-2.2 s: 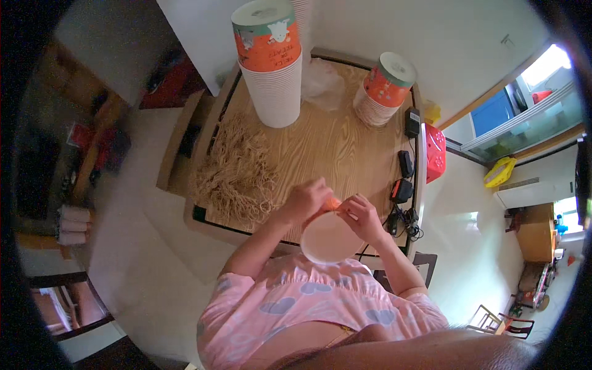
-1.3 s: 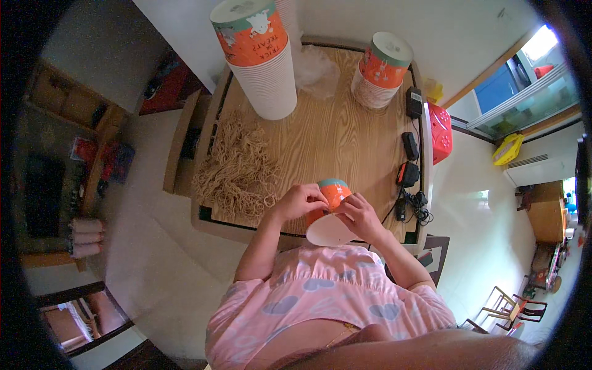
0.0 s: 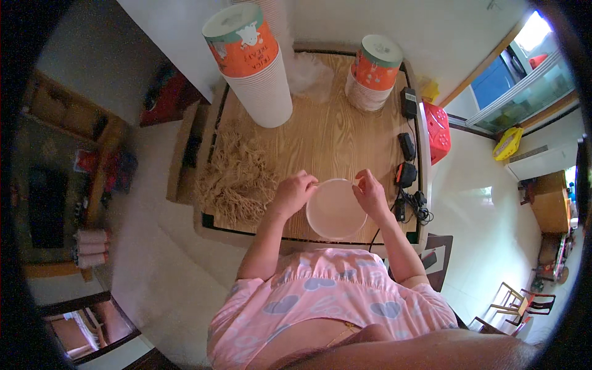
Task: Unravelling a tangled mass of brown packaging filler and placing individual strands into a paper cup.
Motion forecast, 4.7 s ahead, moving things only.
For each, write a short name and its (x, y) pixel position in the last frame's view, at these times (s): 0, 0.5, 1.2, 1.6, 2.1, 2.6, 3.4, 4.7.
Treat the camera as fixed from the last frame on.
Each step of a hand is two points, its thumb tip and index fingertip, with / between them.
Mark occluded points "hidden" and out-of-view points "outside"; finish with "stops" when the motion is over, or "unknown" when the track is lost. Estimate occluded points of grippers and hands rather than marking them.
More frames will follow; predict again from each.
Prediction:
orange and white paper cup: (337, 209) (346, 189) (345, 189) (345, 189) (338, 216) (322, 213) stops
brown twine strand: (335, 181) (322, 192) (324, 195) (323, 199) (358, 202) (402, 204) hidden (329, 195)
left hand: (315, 187)/(314, 184) (309, 196)/(308, 194) (315, 199)/(315, 196) (319, 201)/(320, 196) (313, 204)/(314, 199) (407, 280)/(415, 263) (357, 281)/(373, 263) (324, 196)/(325, 199)
right hand: (357, 188)/(359, 180) (385, 227)/(385, 221) (360, 323)/(352, 323) (331, 209)/(327, 199) (400, 175)/(392, 178) (430, 184)/(421, 174) (394, 193)/(399, 196) (338, 189)/(337, 183)

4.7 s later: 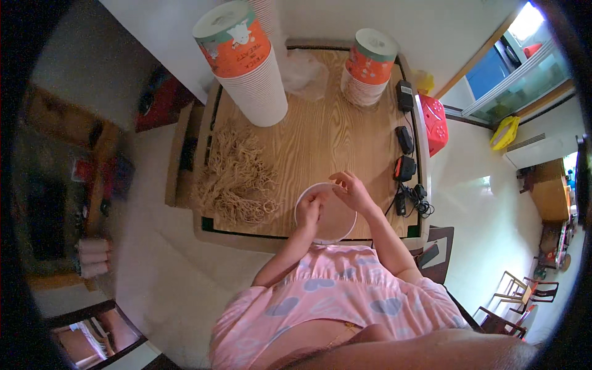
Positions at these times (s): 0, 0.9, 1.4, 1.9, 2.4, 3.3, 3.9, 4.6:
right hand: (338, 186)/(336, 180) (337, 191)/(332, 185) (338, 190)/(333, 184) (338, 191)/(333, 184) (337, 191)/(333, 183) (337, 191)/(333, 183) (338, 202)/(336, 196) (338, 197)/(340, 195)

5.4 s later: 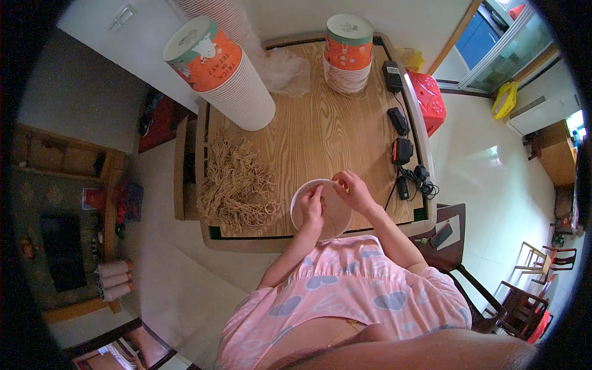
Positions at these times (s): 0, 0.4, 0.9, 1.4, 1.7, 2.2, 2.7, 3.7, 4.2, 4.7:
orange and white paper cup: (323, 210) (323, 210) (322, 210) (311, 206) (310, 205) (317, 214) (340, 215) (348, 212) stops
brown twine strand: (326, 190) (326, 190) (325, 185) (325, 180) (326, 178) (327, 186) (333, 186) (336, 184) (334, 180) (337, 183)
left hand: (320, 186)/(321, 187) (320, 185)/(321, 187) (321, 184)/(321, 185) (320, 184)/(322, 184) (326, 190)/(318, 179) (322, 177)/(321, 176) (330, 184)/(334, 180) (330, 184)/(329, 182) (333, 182)/(333, 180) (336, 182)/(335, 184)
right hand: (336, 186)/(337, 180) (335, 182)/(335, 180) (328, 177)/(324, 181) (327, 177)/(325, 180) (329, 172)/(328, 173) (332, 188)/(332, 175) (337, 188)/(337, 184) (340, 184)/(337, 183) (332, 176)/(333, 177) (348, 185)/(346, 182)

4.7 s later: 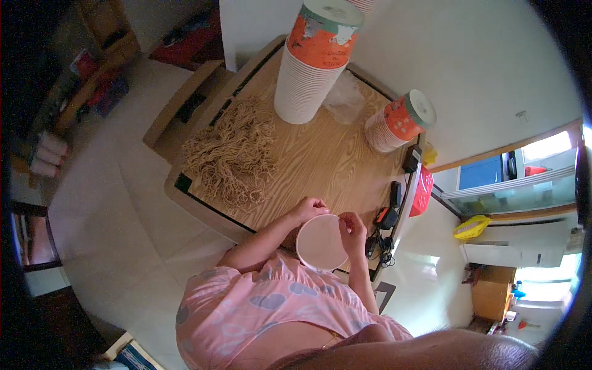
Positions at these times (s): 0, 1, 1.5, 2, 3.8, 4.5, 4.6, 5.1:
orange and white paper cup: (322, 241) (337, 242) (325, 244) stops
brown twine strand: (331, 213) (314, 221) (326, 215) stops
right hand: (342, 220)/(342, 216) (315, 234)/(317, 230) (331, 219)/(335, 216) (332, 211)/(332, 209) (335, 212)/(336, 210) stops

